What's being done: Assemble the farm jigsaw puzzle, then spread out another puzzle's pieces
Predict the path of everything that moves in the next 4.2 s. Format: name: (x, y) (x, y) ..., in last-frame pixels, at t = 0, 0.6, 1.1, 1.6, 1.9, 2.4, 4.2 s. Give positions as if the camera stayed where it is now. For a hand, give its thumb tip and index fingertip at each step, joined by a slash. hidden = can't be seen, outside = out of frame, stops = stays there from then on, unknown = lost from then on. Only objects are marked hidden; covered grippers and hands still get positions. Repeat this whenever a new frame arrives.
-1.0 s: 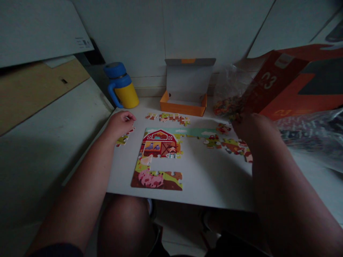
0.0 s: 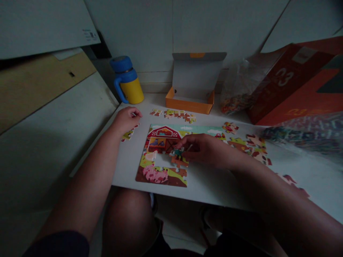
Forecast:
left hand: (140, 119)/(141, 118) (140, 120)/(141, 118) (140, 120)/(141, 118) (139, 119)/(140, 118) (141, 120)/(140, 118) (139, 121)/(140, 118) (141, 127)/(137, 119)
right hand: (184, 157)/(178, 152) (179, 164)/(170, 155) (178, 164)/(175, 159) (179, 163)/(173, 155) (181, 161)/(177, 153) (180, 159)/(177, 155) (187, 150)/(181, 152)

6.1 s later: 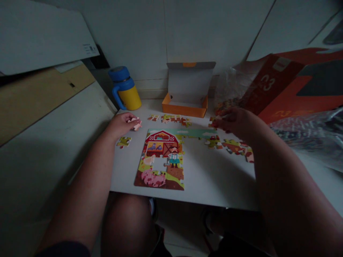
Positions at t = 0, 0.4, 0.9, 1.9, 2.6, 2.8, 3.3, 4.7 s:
pale pink puzzle piece: (136, 124) (137, 125) (137, 125) (137, 125) (141, 127) (145, 133) (147, 131) (155, 137)
cow face puzzle piece: (216, 122) (192, 148) (191, 151) stops
left hand: (143, 122)/(137, 121) (143, 122)/(138, 122) (144, 123)/(138, 122) (144, 120)/(139, 122) (146, 121)/(144, 122) (151, 128)/(150, 123) (149, 128)/(148, 122) (111, 129)/(112, 128)
right hand: (213, 123)/(214, 117) (191, 149)/(188, 144) (190, 150)/(189, 146) (186, 151)/(187, 149) (187, 146)/(187, 147) (188, 141)/(187, 144) (188, 142)/(188, 144) (191, 139)/(192, 141)

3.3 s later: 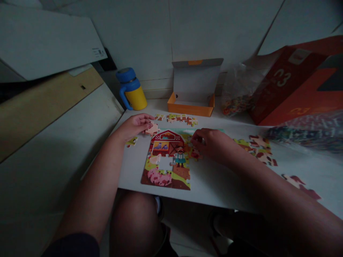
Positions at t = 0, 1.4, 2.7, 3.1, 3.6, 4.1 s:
pale pink puzzle piece: (153, 130) (160, 136) stops
green and brown puzzle piece: hidden hidden (262, 141) (243, 146) (231, 140) (196, 154)
left hand: (154, 127)/(153, 121) (119, 129)/(120, 127) (128, 130)/(122, 130) (122, 124)/(117, 126) (174, 135)/(172, 135) (194, 160)/(196, 153)
right hand: (194, 141)/(194, 143) (198, 138)/(199, 140) (254, 140)/(254, 138) (236, 149)/(246, 144) (230, 148)/(229, 143) (201, 154)/(205, 146)

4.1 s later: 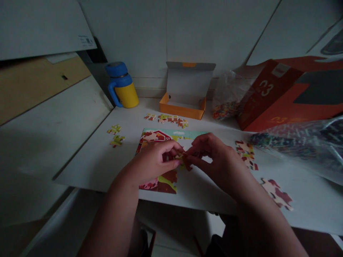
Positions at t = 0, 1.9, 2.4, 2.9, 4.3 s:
green and brown puzzle piece: (184, 157) (152, 161) (153, 162) (154, 164) hidden
brown and pink cow body puzzle piece: (271, 187) (271, 187) (271, 187) (270, 179) (208, 161)
left hand: (182, 163)/(184, 156) (152, 165)/(157, 159) (153, 180)/(156, 160) (154, 185)/(159, 161) (155, 179)/(159, 158)
right hand: (189, 158)/(193, 149) (236, 150)/(231, 149) (261, 180)/(270, 173) (257, 182)/(261, 175) (215, 158)/(212, 157)

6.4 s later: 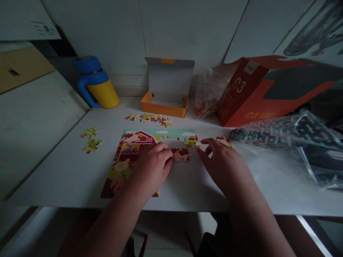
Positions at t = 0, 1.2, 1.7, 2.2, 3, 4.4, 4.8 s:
brown, cream and yellow puzzle piece: hidden hidden hidden hidden (218, 156) (181, 160) (172, 154)
brown and pink spotted puzzle piece: (223, 141) (223, 141) (223, 141) (223, 141) (223, 141) (225, 143) (217, 147)
left hand: (170, 158)/(173, 161) (174, 161)/(179, 162) (175, 161)/(180, 161) (176, 160)/(180, 160) (175, 160)/(178, 160) (177, 167)/(186, 153) (171, 157)/(178, 145)
right hand: (202, 150)/(202, 145) (201, 151)/(194, 143) (201, 151)/(194, 148) unknown

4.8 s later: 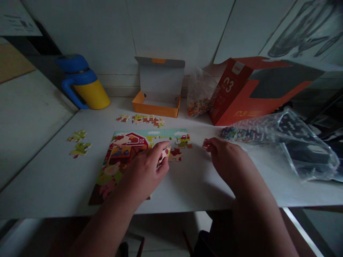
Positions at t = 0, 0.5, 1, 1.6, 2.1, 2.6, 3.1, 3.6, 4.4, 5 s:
brown and pink spotted puzzle piece: (208, 146) (204, 151) (195, 153) (185, 159) (184, 159) (183, 162) (186, 155) (186, 153) (185, 154) (190, 169)
right hand: (213, 146)/(206, 146) (202, 151)/(207, 143) (200, 148)/(200, 154) (193, 156)/(193, 157) (179, 168)/(186, 155) (194, 172)/(188, 153) (199, 163)/(193, 149) (198, 160)/(191, 146) (196, 161)/(189, 150) (198, 175)/(188, 162)

